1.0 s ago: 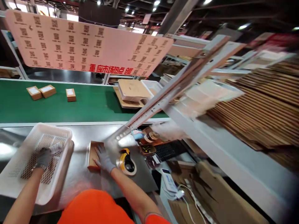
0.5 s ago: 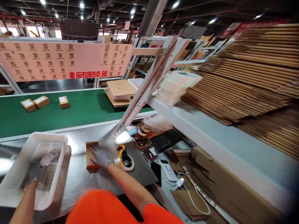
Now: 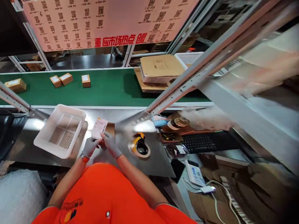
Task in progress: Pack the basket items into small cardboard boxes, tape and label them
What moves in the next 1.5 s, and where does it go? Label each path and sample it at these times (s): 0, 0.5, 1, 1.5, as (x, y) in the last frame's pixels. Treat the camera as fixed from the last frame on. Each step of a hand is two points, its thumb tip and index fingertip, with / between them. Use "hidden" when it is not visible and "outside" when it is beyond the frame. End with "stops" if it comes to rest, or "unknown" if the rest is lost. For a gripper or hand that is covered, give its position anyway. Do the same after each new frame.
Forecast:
white shipping label: (100, 128) (103, 134) (107, 134) (107, 134)
left hand: (102, 138)/(100, 141) (109, 142)/(108, 142) (113, 141)/(111, 142) (112, 142)/(111, 143)

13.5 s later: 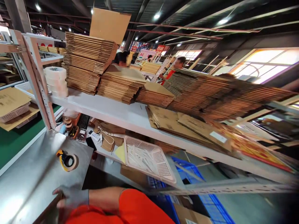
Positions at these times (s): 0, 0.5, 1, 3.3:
folding open cardboard box: (50, 210) outside (42, 217) hidden
yellow tape dispenser: (67, 161) (67, 161) (67, 161) (42, 201)
right hand: (56, 212)/(54, 200) (41, 213)/(39, 213) unknown

